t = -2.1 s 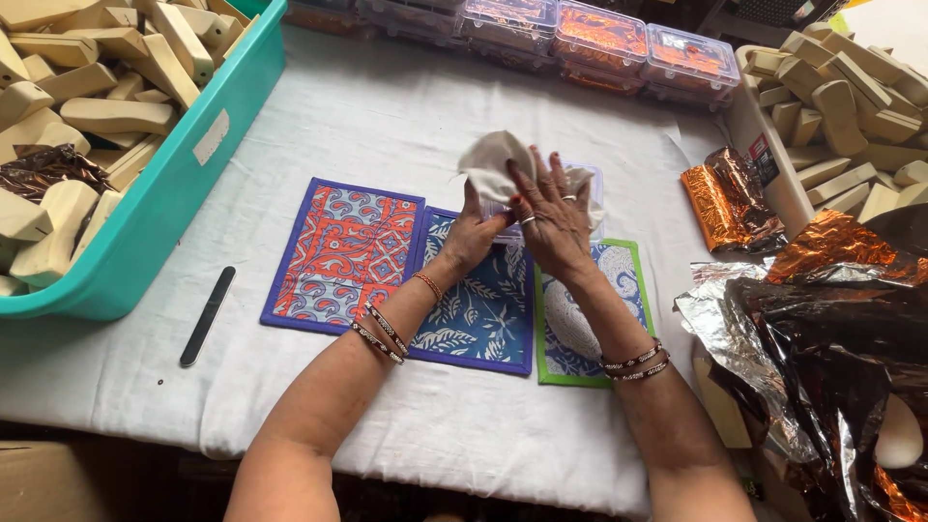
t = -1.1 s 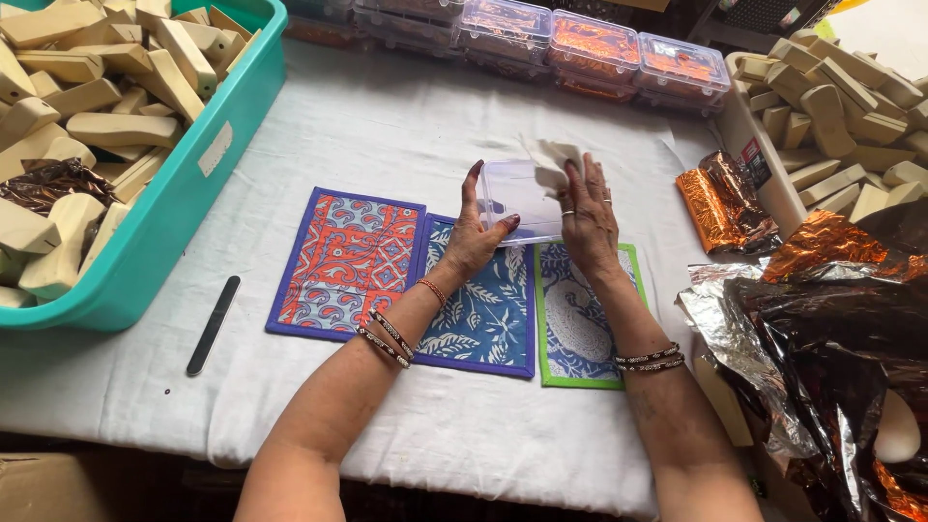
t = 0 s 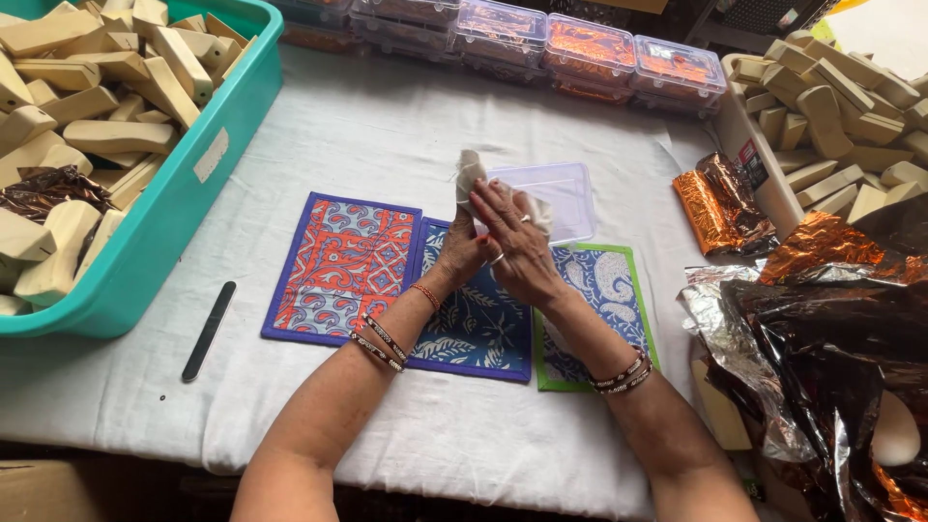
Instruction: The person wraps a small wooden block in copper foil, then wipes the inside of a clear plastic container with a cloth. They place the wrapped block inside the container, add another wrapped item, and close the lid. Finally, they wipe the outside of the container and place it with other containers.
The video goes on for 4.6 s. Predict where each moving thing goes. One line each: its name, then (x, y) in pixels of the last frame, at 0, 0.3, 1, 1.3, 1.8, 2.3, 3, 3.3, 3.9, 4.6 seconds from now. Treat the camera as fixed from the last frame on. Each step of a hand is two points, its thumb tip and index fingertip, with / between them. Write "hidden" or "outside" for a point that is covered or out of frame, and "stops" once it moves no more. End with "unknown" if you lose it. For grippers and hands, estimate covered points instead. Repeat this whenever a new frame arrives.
clear plastic container with hinged lid: (536, 203) (529, 208) (533, 227) (489, 184) (532, 202) (487, 149) (545, 210) (534, 211) (536, 207) (510, 203)
white wiping cloth: (496, 193) (585, 170) (578, 184) (539, 208) (567, 194) (528, 207) (473, 213) (527, 185) (495, 201) (568, 177)
left hand: (508, 231)/(473, 176) (512, 232)/(474, 167) (492, 205)/(486, 170) (442, 182)/(423, 158) (516, 227)/(496, 189) (489, 199)/(438, 158) (511, 234)/(493, 194) (513, 226)/(473, 174) (513, 226)/(488, 179) (477, 193)/(451, 160)
right hand: (491, 233)/(480, 190) (578, 183)/(578, 170) (605, 188)/(567, 180) (575, 190)/(543, 175) (590, 188)/(561, 173) (538, 194)/(538, 173) (489, 226)/(487, 186) (529, 199)/(537, 161) (501, 217)/(496, 179) (586, 188)/(565, 174)

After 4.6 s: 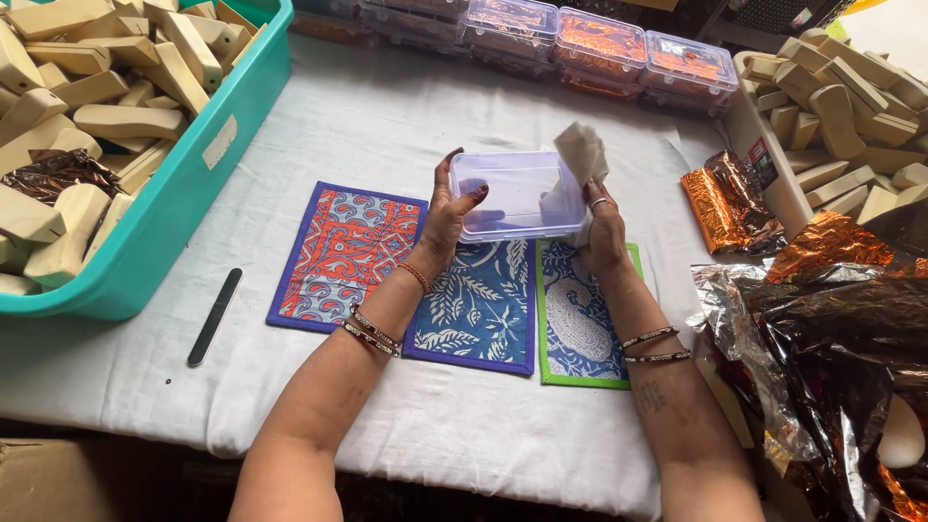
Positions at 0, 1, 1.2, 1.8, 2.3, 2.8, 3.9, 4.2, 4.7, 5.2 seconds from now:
clear plastic container with hinged lid: (518, 196) (555, 209) (525, 175) (533, 166) (527, 196) (538, 205) (541, 200) (547, 214) (497, 165) (552, 204)
white wiping cloth: (577, 171) (609, 174) (567, 182) (614, 173) (553, 190) (540, 186) (597, 176) (608, 176) (570, 189) (617, 171)
left hand: (485, 185)/(459, 151) (527, 226)/(511, 186) (515, 210)/(488, 168) (475, 178)/(453, 152) (507, 202)/(479, 178) (516, 215)/(495, 190) (516, 208)/(479, 174) (507, 205)/(488, 176) (451, 171)/(427, 148) (508, 192)/(491, 158)
right hand: (596, 183)/(575, 168) (629, 178)/(592, 165) (580, 183)/(549, 177) (598, 179)/(587, 170) (553, 190)/(556, 161) (541, 203)/(544, 159) (607, 181)/(602, 165) (627, 182)/(588, 175) (584, 183)/(552, 176) (629, 180)/(596, 166)

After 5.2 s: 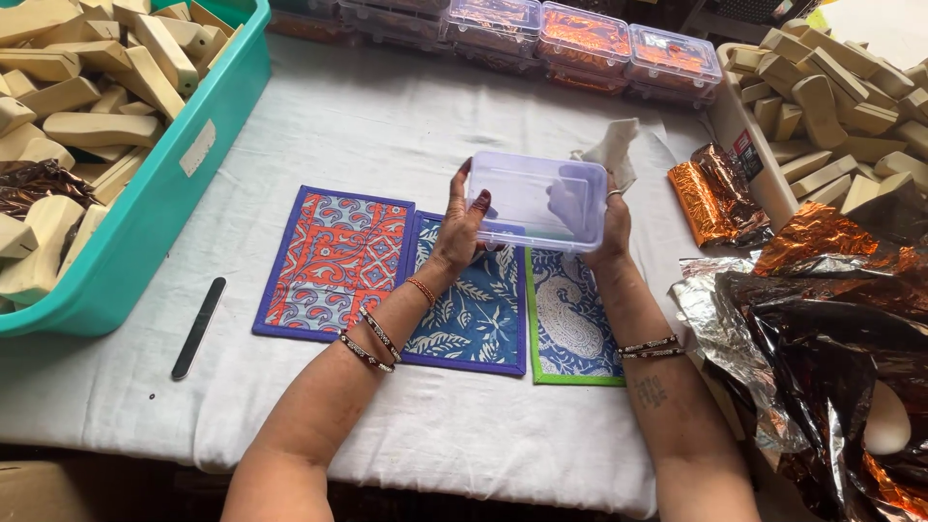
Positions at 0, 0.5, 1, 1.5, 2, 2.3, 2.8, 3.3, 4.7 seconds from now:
clear plastic container with hinged lid: (536, 202) (549, 183) (514, 173) (458, 129) (484, 151) (512, 190) (524, 186) (510, 194) (512, 184)
white wiping cloth: (597, 168) (591, 188) (526, 201) (502, 224) (554, 182) (586, 165) stops
left hand: (491, 191)/(474, 157) (495, 198)/(461, 165) (504, 208)/(477, 176) (434, 171)/(430, 159) (438, 175)/(438, 158) (471, 184)/(465, 174) (502, 208)/(453, 150) (509, 226)/(456, 146) (467, 214)/(459, 158)
right hand: (613, 175)/(580, 161) (641, 172)/(593, 152) (568, 184)/(528, 180) (482, 241)/(505, 201) (558, 196)/(564, 179) (587, 180)/(592, 165) (586, 181)/(580, 177) (581, 183)/(563, 178) (594, 178)/(595, 168)

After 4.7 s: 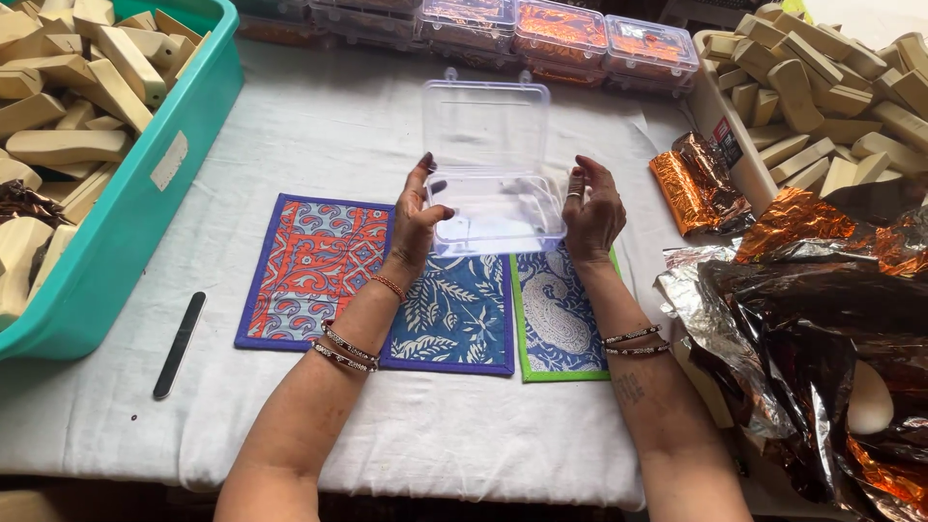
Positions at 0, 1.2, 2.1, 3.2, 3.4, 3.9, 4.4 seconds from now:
clear plastic container with hinged lid: (492, 181) (505, 196) stops
bright orange foil-wrapped block: (680, 191) (680, 191) (680, 191) (664, 178) (661, 178) (661, 178) (653, 183)
left hand: (448, 214)/(438, 158) (465, 221)/(465, 176) (463, 222)/(468, 184) stops
right hand: (574, 172)/(574, 162) (602, 184)/(607, 176) (673, 213)/(700, 190) (689, 196)/(695, 196) (692, 197)/(697, 194) (673, 191)/(685, 195) (654, 202)/(679, 197)

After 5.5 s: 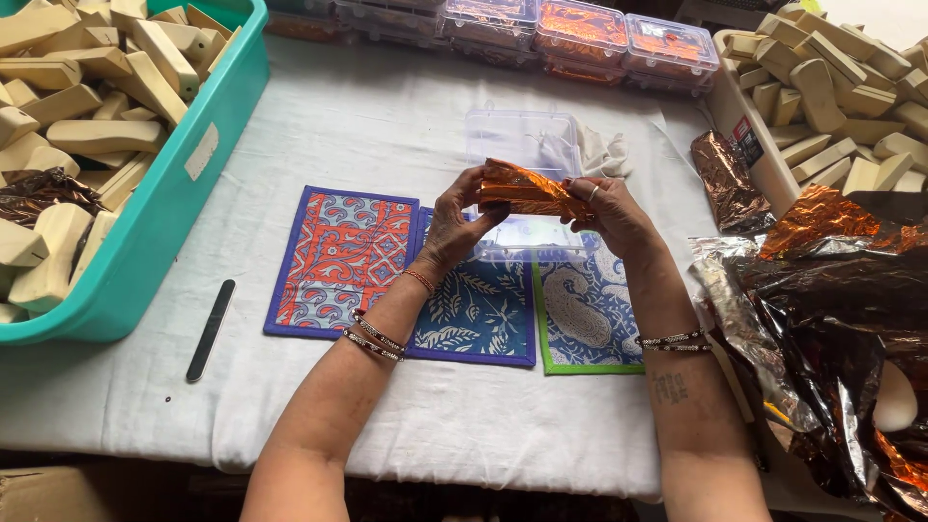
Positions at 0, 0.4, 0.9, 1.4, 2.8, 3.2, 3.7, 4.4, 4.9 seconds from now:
bright orange foil-wrapped block: (534, 191) (532, 192) (534, 192) (533, 196) (544, 224) stops
dark copper foil-wrapped block: (728, 181) (728, 181) (728, 181) (728, 181) (728, 181) (728, 181) (729, 162) stops
left hand: (509, 210)/(490, 162) (509, 204)/(502, 182) (502, 195)/(498, 180) (520, 218)/(500, 184) (518, 205)/(508, 191) (504, 188)/(497, 171) (503, 191)/(497, 175) stops
right hand: (573, 180)/(560, 189) (570, 174)/(550, 180) (564, 204)/(551, 174) (568, 193)/(558, 181) (570, 198)/(572, 196) (681, 164)/(703, 151) (723, 187)/(753, 163) (716, 180)/(740, 166) (705, 179)/(744, 163)

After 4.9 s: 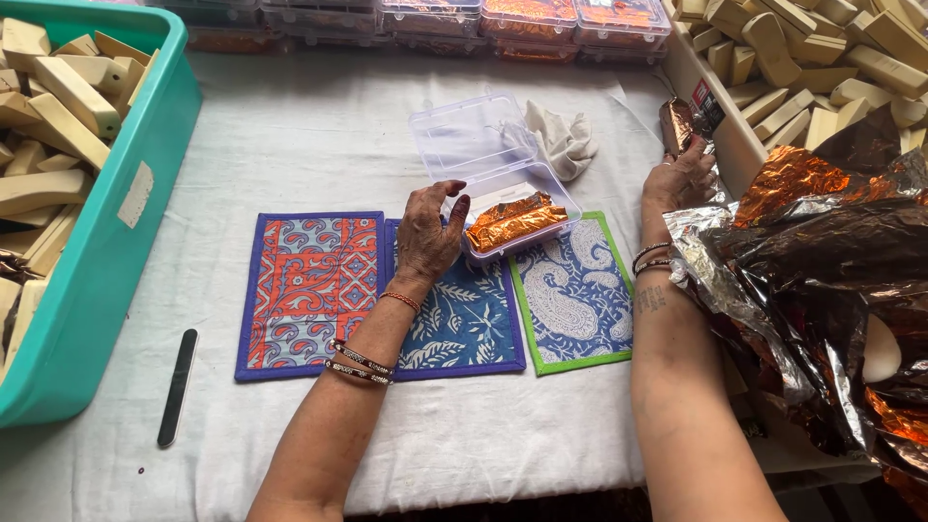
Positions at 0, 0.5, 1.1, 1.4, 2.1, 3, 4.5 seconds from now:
dark copper foil-wrapped block: (682, 138) (640, 143) (644, 151) (647, 153) (521, 173) (502, 205) (499, 173)
left hand: (469, 199)/(463, 187) (470, 199)/(464, 186) (469, 200)/(463, 187) (473, 199)/(463, 185) (486, 214)/(425, 137) (463, 192)/(461, 177) (476, 198)/(458, 163)
right hand: (667, 154)/(702, 134) (633, 164)/(658, 148) (653, 164)/(669, 157) (634, 174)/(670, 161) (566, 157)/(549, 168) (544, 160)/(514, 170) (535, 200)/(524, 158)

